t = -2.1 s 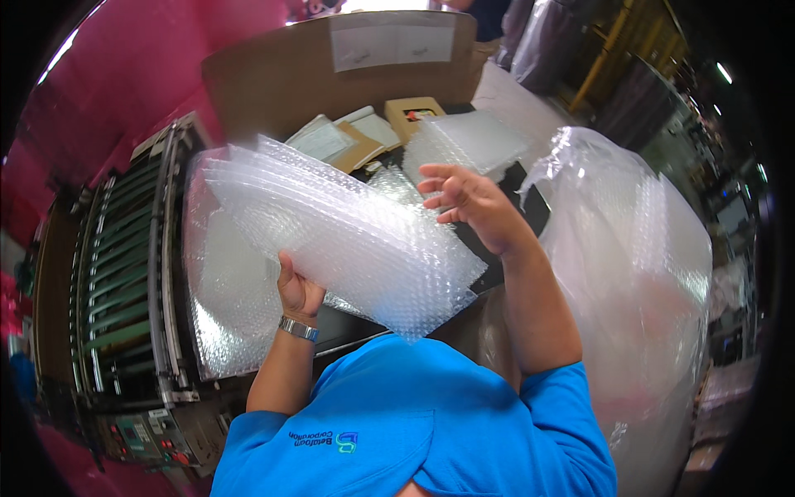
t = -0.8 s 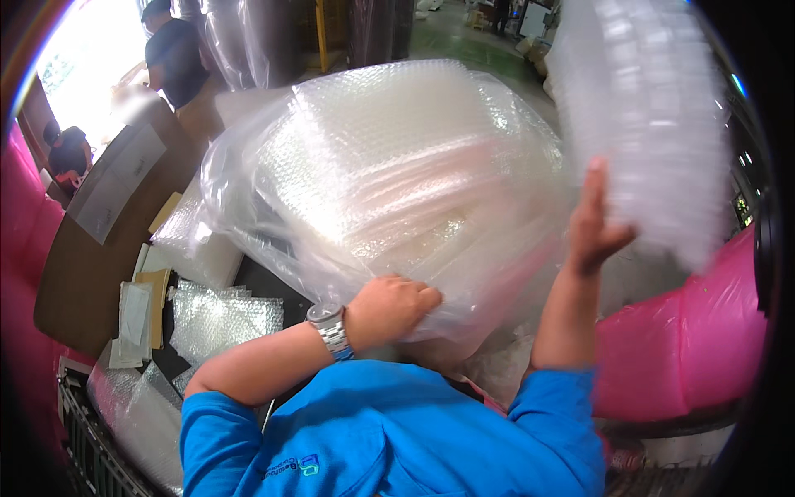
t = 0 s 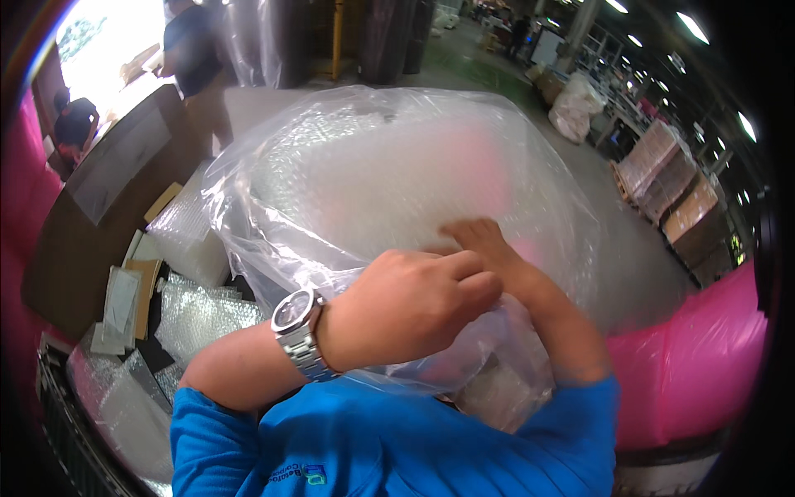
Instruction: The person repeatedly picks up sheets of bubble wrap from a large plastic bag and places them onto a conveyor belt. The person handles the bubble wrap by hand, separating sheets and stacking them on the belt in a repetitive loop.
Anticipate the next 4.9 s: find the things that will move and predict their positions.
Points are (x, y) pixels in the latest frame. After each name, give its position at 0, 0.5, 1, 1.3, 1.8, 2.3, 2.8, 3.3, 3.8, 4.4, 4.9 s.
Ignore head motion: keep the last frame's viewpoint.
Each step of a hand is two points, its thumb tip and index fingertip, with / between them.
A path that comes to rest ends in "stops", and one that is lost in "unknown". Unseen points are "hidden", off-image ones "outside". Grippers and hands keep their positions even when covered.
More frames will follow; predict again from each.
stack of bubble wrap sheets: (404, 193) (389, 173) hidden hidden hidden hidden hidden hidden hidden hidden hidden
stack of bubble wrap sheets: (134, 404) (134, 404) (134, 404) (134, 404) (134, 404) (130, 412) (135, 406) (137, 387) (147, 387) (194, 324) (258, 259)
large clear plastic bag of bubble wrap: (397, 230) (401, 219) (405, 207) (425, 189) stops
left hand: (475, 305)/(488, 293) (464, 204)/(462, 196) (241, 332)/(224, 307) (156, 428)/(152, 423) (133, 449)/(131, 447) (150, 426)/(138, 430) (156, 419)/(146, 422) (132, 401)/(135, 396) (152, 395)/(155, 390) (122, 389)/(133, 398) (109, 380)/(127, 392)
right hand: (446, 286)/(427, 239) (492, 229)/(478, 213) (614, 324)/(573, 221) (158, 354)/(157, 341) (145, 361)/(163, 362) (150, 372)/(174, 370) (159, 376)/(178, 367) (112, 383)/(126, 375) (145, 388)/(142, 362) (158, 329)/(164, 314) (214, 297)/(195, 305)

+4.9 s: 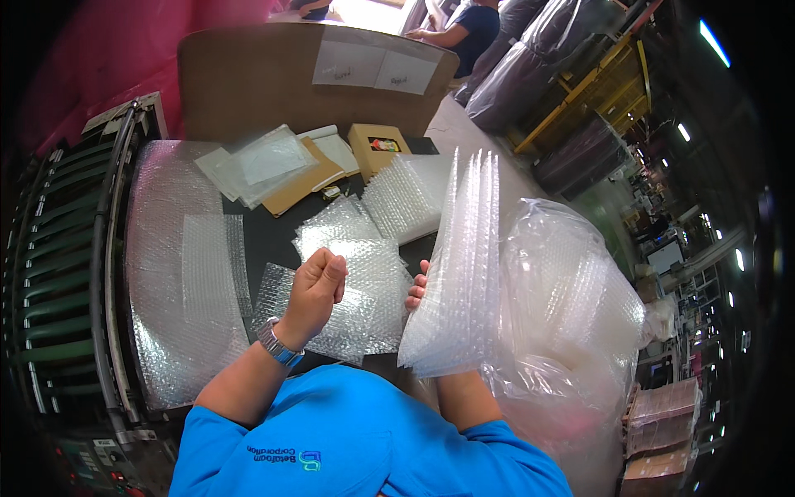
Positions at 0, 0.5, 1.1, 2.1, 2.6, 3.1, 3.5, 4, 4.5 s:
stack of bubble wrap sheets: (457, 267) (454, 285) (377, 272) (368, 283) (349, 249) (353, 237) (351, 240) (336, 230) (329, 234)
left hand: (338, 256)/(338, 283) (411, 247)/(406, 268) (338, 251)/(365, 263) (329, 274)/(359, 284) (299, 248)/(328, 249) (295, 238)/(316, 232) (292, 239)/(309, 232) (279, 233)/(302, 229) (283, 241)/(316, 239)
right hand: (447, 276)/(424, 265) (469, 286)/(439, 275) (441, 270)/(426, 237) (439, 167)/(440, 183) (392, 221)/(401, 234) (446, 188)/(440, 211) (474, 185)/(466, 211) (498, 211)/(483, 228) (515, 233)/(498, 243)

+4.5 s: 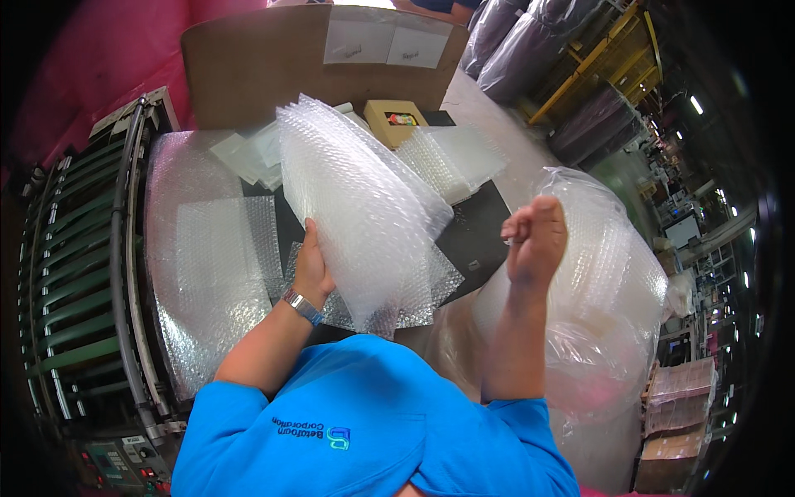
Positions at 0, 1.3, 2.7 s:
stack of bubble wrap sheets: (356, 209) (391, 220) (315, 203)
left hand: (310, 219)/(343, 214) (352, 220)/(391, 215) (283, 221)/(325, 210)
right hand: (545, 199)/(529, 209) (572, 233)/(556, 250) (419, 82)/(423, 100)

